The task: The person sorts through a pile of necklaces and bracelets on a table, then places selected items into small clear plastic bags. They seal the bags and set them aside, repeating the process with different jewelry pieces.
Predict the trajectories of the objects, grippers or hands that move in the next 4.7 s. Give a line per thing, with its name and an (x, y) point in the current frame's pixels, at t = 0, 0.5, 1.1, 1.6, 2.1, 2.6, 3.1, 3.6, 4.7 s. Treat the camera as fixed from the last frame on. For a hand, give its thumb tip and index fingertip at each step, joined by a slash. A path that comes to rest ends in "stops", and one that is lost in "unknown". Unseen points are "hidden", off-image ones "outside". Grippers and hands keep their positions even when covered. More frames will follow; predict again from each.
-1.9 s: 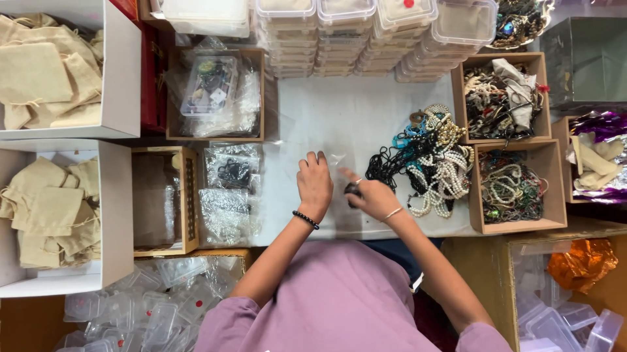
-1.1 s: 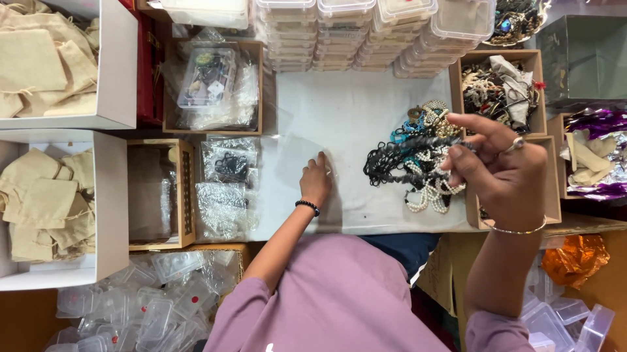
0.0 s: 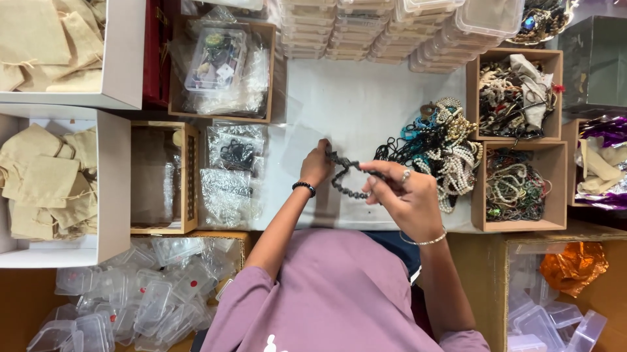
black chunky bead necklace: (353, 176) (398, 131) (359, 149) (359, 134) (360, 138) (381, 73) (361, 97) (352, 92) (362, 145)
small clear plastic bag: (305, 149) (303, 155) (296, 164) (299, 163) (296, 163) (297, 161) (293, 159) (308, 146) (309, 141)
left hand: (330, 161)/(326, 142) (323, 165)/(327, 151) (321, 175)/(319, 171) (322, 174)/(320, 170) (321, 175)/(321, 172) (322, 174)/(320, 170) (321, 171)/(318, 163) (328, 149)/(321, 139) (332, 135)/(329, 129)
right hand: (374, 178)/(365, 165) (446, 101)/(436, 92) (346, 214)/(340, 209) (364, 115)/(368, 109) (372, 115)/(379, 107) (380, 107)/(381, 96) (373, 94)/(384, 88) (342, 106)/(353, 83) (361, 125)/(347, 129)

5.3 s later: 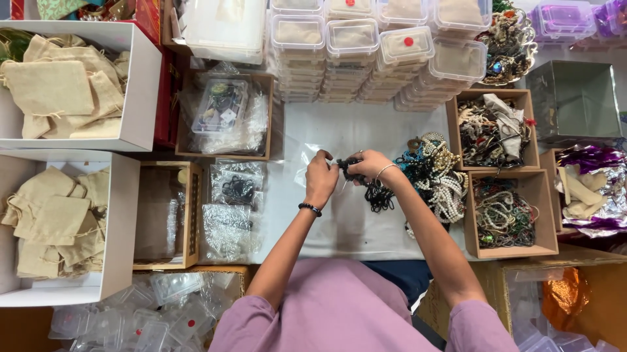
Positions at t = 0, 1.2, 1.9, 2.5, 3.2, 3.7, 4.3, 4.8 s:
black chunky bead necklace: (349, 168) (353, 174) (338, 180) (344, 183) (337, 183) (332, 184) (362, 158) (377, 152)
small clear plastic bag: (317, 168) (343, 177) (325, 179) (331, 181) (321, 183) (333, 182) (361, 157) (367, 138)
left hand: (333, 165)/(328, 158) (345, 169)/(346, 167) (325, 179)/(321, 175) (334, 169)/(336, 163) (352, 166)/(349, 161) (331, 164)/(334, 165) (330, 143)/(334, 145) (355, 144)/(371, 135)
right hand: (350, 172)/(346, 167) (373, 159)/(365, 158) (344, 180)/(343, 179) (355, 185)/(355, 178) (344, 182)/(353, 172) (347, 200)/(349, 200) (392, 155)/(398, 147) (405, 153)/(419, 119)

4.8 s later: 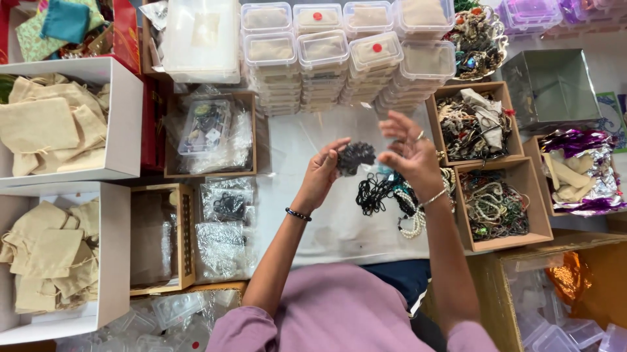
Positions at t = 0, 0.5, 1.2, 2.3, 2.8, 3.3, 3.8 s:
black chunky bead necklace: (356, 156) (357, 152) (374, 164) (352, 172) (338, 161) (330, 166) (329, 165)
small clear plastic bag: (345, 144) (347, 132) (386, 150) (357, 165) (338, 159) (329, 177) (328, 172)
left hand: (333, 151)/(348, 141) (335, 146)/(349, 136) (372, 154)/(377, 148) (350, 180)/(357, 162) (322, 160)/(330, 155) (305, 195)/(311, 191) (303, 187)/(308, 184)
right hand: (379, 154)/(389, 120) (371, 165)/(372, 164) (376, 182)/(376, 148) (365, 184)/(360, 164) (352, 163)/(347, 162) (348, 197)/(343, 193) (347, 192)/(344, 190)

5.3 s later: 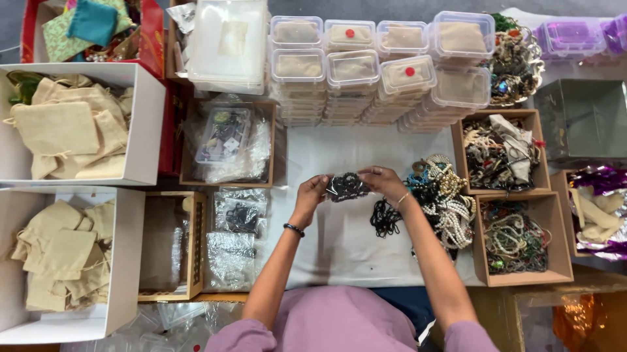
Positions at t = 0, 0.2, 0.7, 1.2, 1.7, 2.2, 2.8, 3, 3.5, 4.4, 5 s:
black chunky bead necklace: (346, 187) (340, 185) (303, 144) stops
small clear plastic bag: (346, 187) (340, 185) (303, 144) (300, 140) stops
small clear plastic bag: hidden hidden hidden hidden (323, 183) (323, 192) (321, 196) (321, 203) (319, 205) (311, 208) (330, 201)
gold and cream pearl necklace: (446, 177) (446, 177) (446, 177) (446, 177) (446, 177) (446, 177) (442, 174) (441, 167) (495, 159) (358, 177) (358, 177)
white pearl necklace: (455, 221) (455, 221) (455, 221) (455, 221) (455, 221) (468, 216) (456, 222) stops
left hand: (327, 178)/(334, 178) (319, 173)/(330, 176) (281, 199)/(289, 196) (287, 193)/(287, 178) (334, 199)/(334, 197) (334, 215)/(336, 203) (333, 223)/(335, 211) (336, 235)/(333, 216) (337, 233)/(338, 222) (333, 223)/(331, 222) (342, 214)/(340, 212)
right hand: (359, 183)/(355, 178) (358, 178)/(354, 174) (313, 144)/(316, 141) (324, 162)/(334, 150) (366, 225)/(366, 217) (475, 221)/(482, 209) (437, 170)/(445, 161) (431, 165)/(439, 163) (598, 125)/(575, 142) (340, 211)/(348, 209) (353, 216)/(357, 215)

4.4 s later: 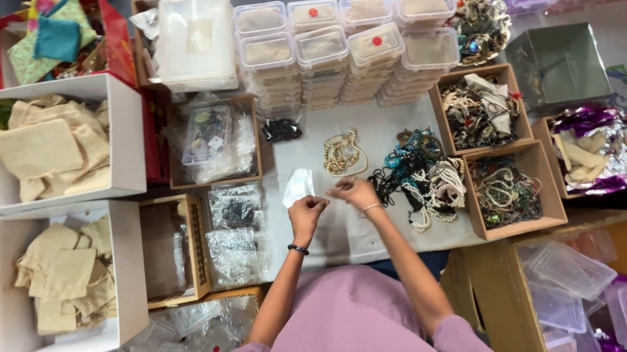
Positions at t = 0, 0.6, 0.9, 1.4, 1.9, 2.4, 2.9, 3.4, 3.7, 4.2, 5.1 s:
small clear plastic bag: (302, 190) (318, 179) (316, 179) (315, 181) (323, 170) (307, 169) (295, 172) stops
gold and cream pearl necklace: (343, 154) (343, 154) (343, 154) (343, 154) (343, 154) (343, 154) (341, 151) (350, 109) (364, 91) (345, 148) (341, 153)
left hand: (326, 201)/(323, 202) (331, 189)/(330, 188) (333, 186)/(331, 182) (334, 193)/(330, 192) (326, 197)/(327, 174) (312, 195)/(312, 172) stops
right hand: (331, 189)/(339, 187) (344, 191)/(348, 190) (338, 201)/(334, 196) (328, 198)/(322, 183) (323, 195)/(314, 172) (326, 209)/(318, 203) (344, 140)/(345, 132) (379, 80)/(373, 88) (388, 96)/(385, 100) (357, 141)/(347, 142) (351, 163)/(355, 148)

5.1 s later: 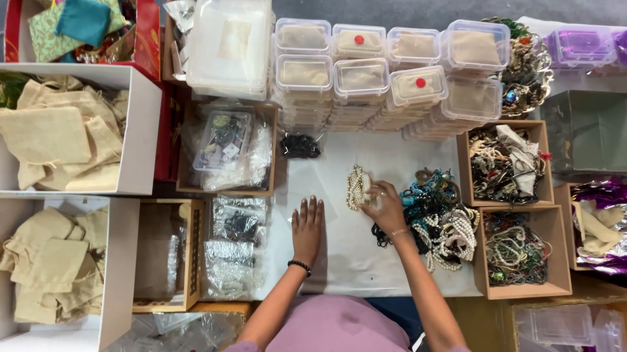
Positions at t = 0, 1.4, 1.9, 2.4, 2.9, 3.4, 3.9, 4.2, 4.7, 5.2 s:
small clear plastic bag: (307, 198) (310, 210) (316, 215) (311, 213) (326, 214) (341, 212) (337, 214) (345, 209) (357, 216) (354, 253)
gold and cream pearl necklace: (357, 188) (341, 233) (342, 225) (348, 221) (353, 222) (343, 217) (338, 220) (348, 213) (356, 220) (349, 270)
left hand: (314, 221)/(319, 200) (319, 211)/(321, 201) (326, 216)/(327, 207) (334, 211)/(337, 204) (339, 211)/(340, 205) (340, 205)/(343, 200) (332, 206)/(336, 198) (339, 224)/(347, 217) (343, 246)/(353, 224) (349, 232)/(335, 218)
right hand: (365, 200)/(372, 186) (338, 229)/(334, 219) (346, 210)/(335, 210) (362, 197)/(340, 209) (368, 203)/(349, 208) (377, 220)/(360, 208) (343, 215)/(345, 201) (355, 203)/(352, 197) (367, 204)/(364, 198) (384, 216)/(381, 216)

